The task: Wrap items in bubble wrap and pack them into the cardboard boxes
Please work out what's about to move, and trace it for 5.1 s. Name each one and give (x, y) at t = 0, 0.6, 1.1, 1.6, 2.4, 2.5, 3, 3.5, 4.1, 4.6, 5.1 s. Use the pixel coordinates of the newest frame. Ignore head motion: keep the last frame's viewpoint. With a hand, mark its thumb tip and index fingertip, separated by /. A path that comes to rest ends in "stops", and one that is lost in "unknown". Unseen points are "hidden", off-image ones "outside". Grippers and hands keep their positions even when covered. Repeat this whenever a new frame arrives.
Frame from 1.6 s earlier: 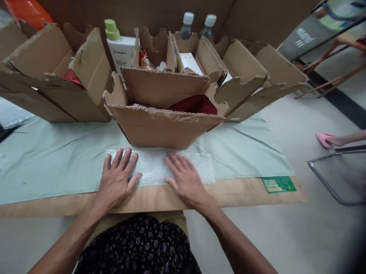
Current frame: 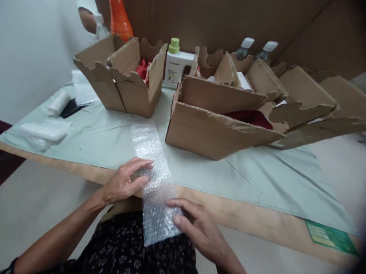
bubble wrap strip: (154, 180) (147, 152) (146, 154) (145, 165) (146, 162) (145, 167) (145, 164) (163, 183) (305, 176) (246, 104) (211, 123)
cardboard box with maroon packets: (217, 124) (217, 124) (217, 124) (217, 124) (217, 124) (217, 124) (217, 124) (217, 124) (219, 129) (213, 127) (209, 128)
left hand: (146, 172)/(153, 160) (137, 160)/(135, 142) (140, 172)/(140, 153) (138, 178)/(142, 170) (139, 170)/(141, 161) (139, 177)/(142, 166) (135, 160)/(136, 153) (150, 181)/(163, 175) (184, 132)/(191, 130) (179, 137)/(188, 133) (178, 137)/(187, 133)
right hand: (174, 212)/(165, 203) (165, 173)/(158, 160) (162, 174)/(153, 171) (160, 179)/(155, 172) (157, 176)/(150, 169) (156, 176)/(150, 170) (152, 167)/(149, 153) (167, 198)/(171, 167) (298, 190)/(291, 170) (252, 123)/(252, 132) (225, 132)/(221, 132)

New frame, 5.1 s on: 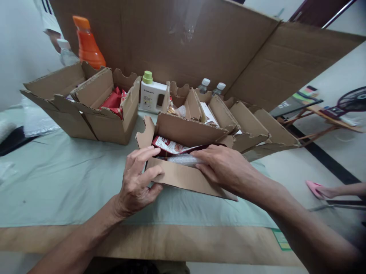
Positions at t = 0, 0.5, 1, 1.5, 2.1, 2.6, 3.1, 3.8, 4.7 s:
bubble wrap strip: (186, 160) (187, 160) (152, 176) stops
cardboard box with maroon packets: (184, 158) (187, 158) (186, 159) (116, 181) (146, 187) (163, 168) (159, 165) (145, 143) (142, 111)
left hand: (156, 174)/(163, 173) (157, 174)/(159, 161) (162, 168)/(154, 144) (86, 188)/(77, 170) (108, 173)/(107, 151) unknown
right hand: (198, 162)/(194, 161) (195, 157)/(205, 158) (206, 178)/(205, 172) (163, 200)/(164, 172) (175, 234)/(171, 218) (169, 204)/(169, 187) (169, 193)/(168, 178) (160, 170)/(156, 159) (158, 171)/(152, 167)

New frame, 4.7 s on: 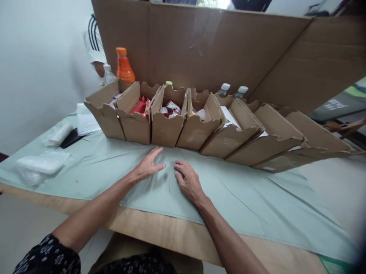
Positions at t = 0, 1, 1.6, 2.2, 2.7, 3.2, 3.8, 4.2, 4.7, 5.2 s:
cardboard box with bright red snack bags: (138, 115) (141, 199) (190, 169) (202, 150) (194, 149) stops
bubble wrap strip: (43, 161) (43, 161) (43, 161) (43, 161) (39, 161) (165, 207) (200, 208) (229, 229) (182, 200) (187, 197)
left hand: (164, 166)/(164, 150) (112, 192)/(103, 175) (152, 183)/(145, 165) (155, 181)/(154, 161) (47, 166)/(49, 161) (147, 223)/(145, 221) (177, 227)/(176, 186) (152, 207)/(149, 211) (143, 178)/(143, 166) (160, 212)/(168, 193)
right hand: (177, 171)/(171, 167) (210, 201)/(200, 192) (210, 196)/(210, 194) (210, 182)/(209, 178) (208, 178)/(208, 180) (209, 214)/(190, 199) (210, 222)/(200, 227) (265, 243)/(259, 245) (234, 210)/(243, 199) (172, 207)/(169, 188)

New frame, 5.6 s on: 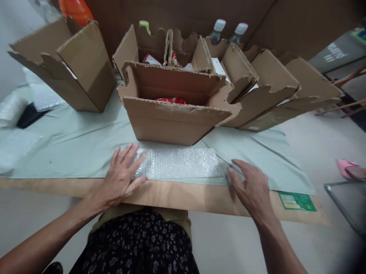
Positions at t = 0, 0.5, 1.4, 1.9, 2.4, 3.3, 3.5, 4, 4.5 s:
bubble wrap strip: (172, 163) (176, 168) (109, 166) (113, 154) (114, 159) (121, 166) (121, 171) (128, 164) (151, 190)
left hand: (142, 173)/(144, 155) (124, 165)/(122, 168) (98, 212)/(108, 186) (106, 172)/(100, 151) (106, 189)/(111, 180) (110, 174)/(110, 165) (108, 183)/(111, 172) (104, 180)/(102, 165) (146, 199)/(147, 196)
right hand: (229, 167)/(227, 160) (216, 168)/(221, 171) (136, 192)/(130, 182) (135, 183)/(122, 171) (129, 179)/(122, 180) (126, 186)/(121, 178) (128, 181)/(122, 176) (134, 171)/(130, 164) (153, 215)/(154, 171)

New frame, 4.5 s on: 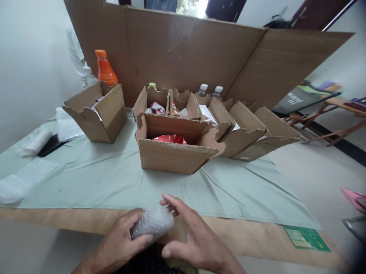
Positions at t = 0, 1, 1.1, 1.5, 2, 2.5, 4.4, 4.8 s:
cardboard box with bright red snack bags: (176, 147) (176, 142) (177, 142) (177, 147) (216, 199) (184, 200) (128, 152) (119, 129)
bubble wrap strip: (153, 223) (182, 170) (185, 165) (196, 145) stops
left hand: (149, 233)/(149, 230) (153, 155)/(157, 150) (154, 156)/(160, 149) (148, 161)/(131, 135) (172, 227)/(163, 194) (143, 218)/(138, 191) (117, 185)/(115, 173) (109, 155)/(109, 148)
right hand: (158, 250)/(158, 200) (184, 143)/(185, 144) (186, 145)/(186, 146) (233, 156)/(233, 147) (231, 213)/(236, 212) (207, 236)/(213, 225) unknown

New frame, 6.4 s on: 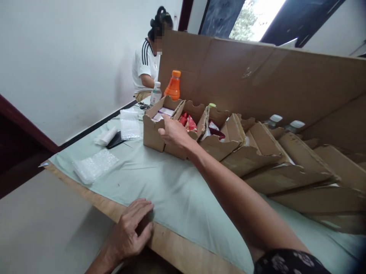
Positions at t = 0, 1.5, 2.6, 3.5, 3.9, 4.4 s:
cardboard box with purple packs: (160, 126) (248, 181) (245, 183) stops
bubble wrap strip: (95, 166) (95, 166) (187, 209) (221, 239) (209, 230) (218, 234)
left hand: (146, 220)/(155, 206) (192, 191)/(190, 168) (173, 209)/(174, 200) (190, 217)/(187, 192) (195, 230)/(201, 219) (201, 191)/(191, 164)
right hand: (162, 129)/(161, 118) (254, 226)/(254, 209) (221, 266)/(226, 218) (258, 244)/(256, 227) (225, 243)/(217, 224) (267, 223)/(263, 208)

